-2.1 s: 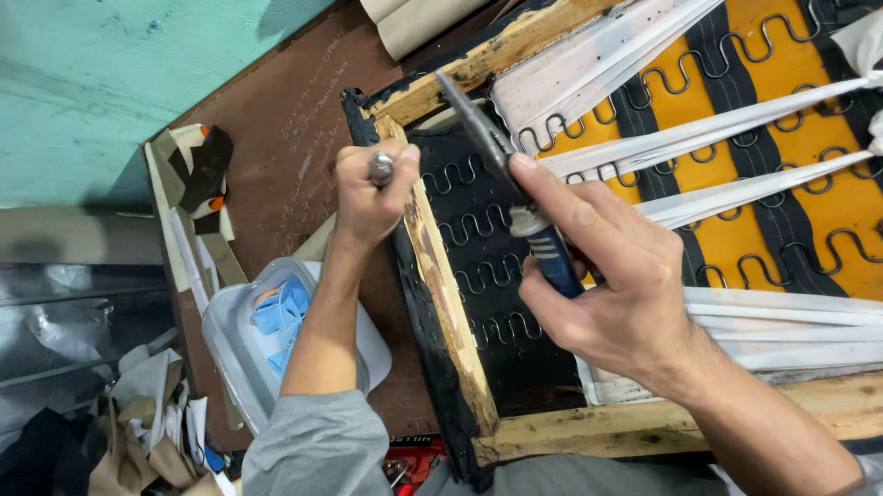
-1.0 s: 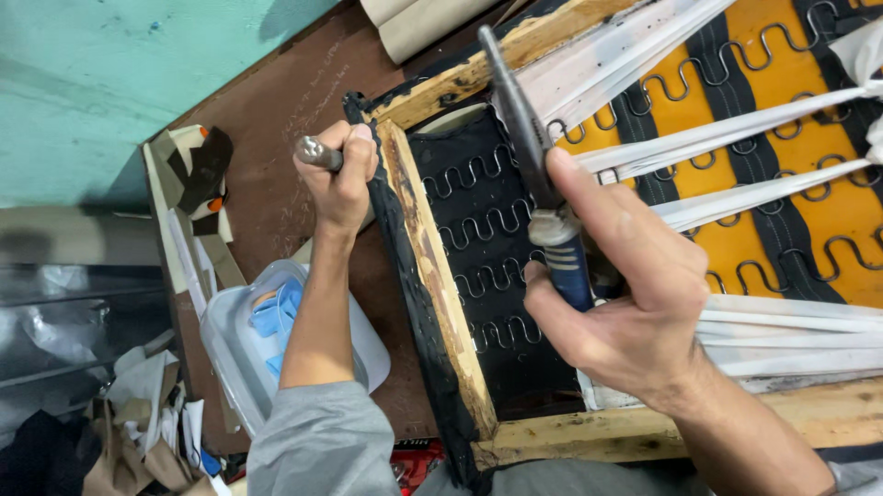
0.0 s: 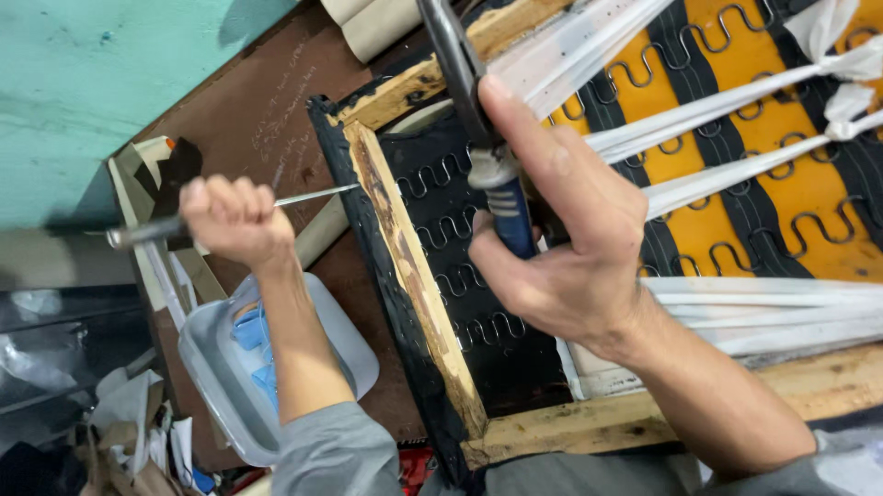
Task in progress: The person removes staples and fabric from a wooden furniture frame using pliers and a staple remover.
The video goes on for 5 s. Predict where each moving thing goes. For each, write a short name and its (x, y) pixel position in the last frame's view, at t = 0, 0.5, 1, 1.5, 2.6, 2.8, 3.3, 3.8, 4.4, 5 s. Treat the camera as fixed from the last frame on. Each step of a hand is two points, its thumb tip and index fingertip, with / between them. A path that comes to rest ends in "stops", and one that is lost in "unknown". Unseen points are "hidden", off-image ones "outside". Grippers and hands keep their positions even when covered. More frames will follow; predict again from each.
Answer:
blue-handled long-nose pliers: (487, 154) (469, 167) (382, 122) (486, 147) (373, 136) (405, 124) (448, 146) (420, 205) (372, 210) (349, 219)
metal staple remover: (221, 218) (293, 154) (314, 156) (226, 165) (340, 149) (300, 153) (180, 213) (316, 186) (376, 267) (374, 252)
left hand: (199, 185)/(215, 209) (316, 126)/(309, 164) (327, 139)/(322, 160) (212, 130)/(224, 155) (367, 126)/(362, 138) (303, 135)/(303, 150) (147, 186)/(175, 212) (334, 158)/(328, 180) (386, 253)/(382, 257) (385, 246)/(376, 235)
right hand: (494, 208)/(504, 89) (484, 217)/(468, 102) (445, 206)/(394, 98) (498, 204)/(505, 87) (393, 191)/(349, 94) (431, 183)/(396, 63) (470, 207)/(445, 94) (410, 220)/(406, 218) (367, 221)/(365, 222) (325, 228)/(337, 224)

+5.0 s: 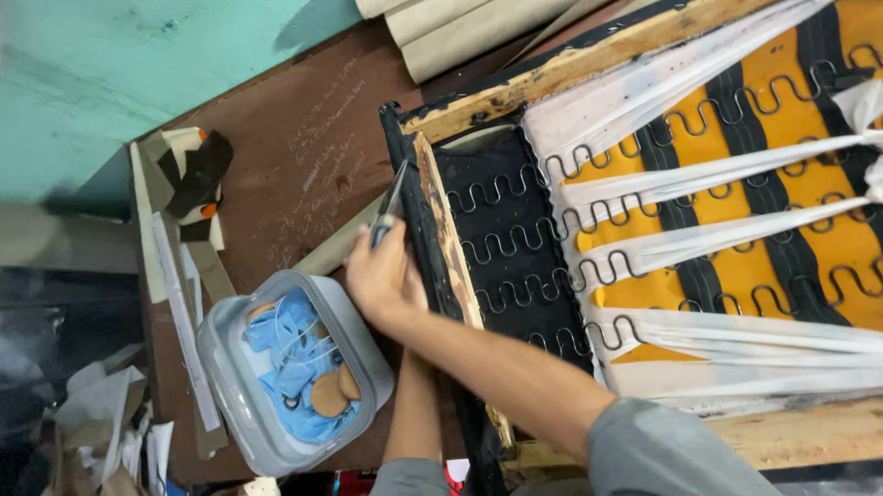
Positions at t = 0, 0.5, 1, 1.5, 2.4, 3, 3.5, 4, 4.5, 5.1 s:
blue-handled long-nose pliers: (385, 223) (411, 222) (412, 219) (377, 230) (410, 236) (383, 268) (418, 237) (424, 240) (465, 207) (503, 287)
metal staple remover: (386, 260) (390, 246) (389, 247) (391, 247) (394, 246) (394, 247) (394, 248) (408, 251) (415, 258) (384, 245)
left hand: (402, 256)/(392, 244) (399, 243)/(408, 234) (394, 256)/(409, 244) (410, 269)/(412, 259) (408, 261)/(412, 251) (406, 269)/(407, 258) (417, 273)/(401, 250) (406, 247)/(413, 239) (420, 247)/(428, 255) (410, 226)/(396, 236)
right hand: (361, 228)/(371, 227) (403, 231)/(398, 233) (408, 222)/(403, 228) (354, 243)/(362, 238) (400, 235)/(398, 241) (366, 284)/(367, 271) (413, 236)/(405, 239) (411, 224)/(409, 233) (477, 230)/(478, 218) (500, 310)/(489, 289)

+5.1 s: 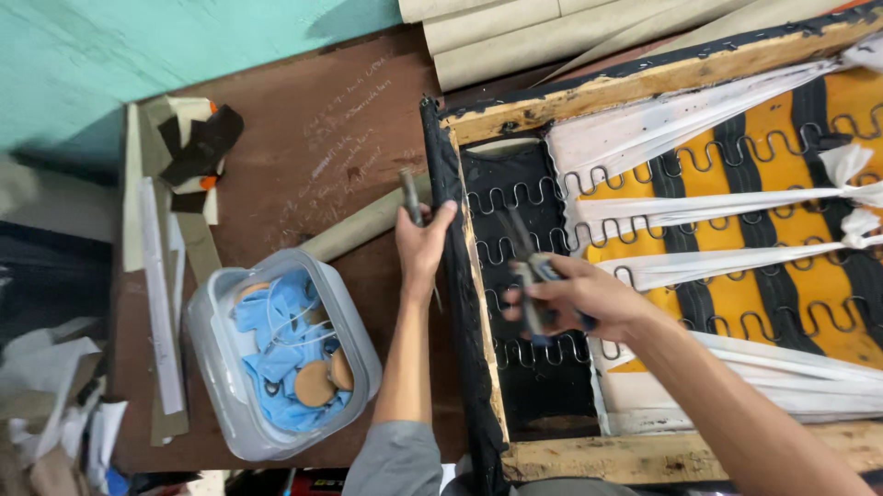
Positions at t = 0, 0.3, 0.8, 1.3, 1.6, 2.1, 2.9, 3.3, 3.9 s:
blue-handled long-nose pliers: (535, 270) (502, 260) (487, 263) (463, 257) (450, 261) (493, 261) (480, 245) (480, 243) (605, 277)
metal staple remover: (417, 220) (429, 192) (431, 212) (429, 217) (434, 216) (431, 217) (430, 219) (429, 219) (427, 229)
left hand: (446, 205)/(428, 215) (465, 195)/(434, 189) (459, 212)/(440, 203) (454, 216)/(440, 207) (451, 219)/(446, 210) (448, 218)/(440, 215) (457, 215)/(442, 218) (455, 214)/(442, 219) (461, 224)/(440, 226)
right hand: (531, 290)/(518, 272) (500, 276)/(488, 265) (485, 273)/(470, 258) (450, 258)/(444, 258) (427, 252)/(423, 262) (479, 286)/(478, 293) (476, 250)/(467, 246) (470, 255)/(479, 233) (599, 298)/(597, 284)

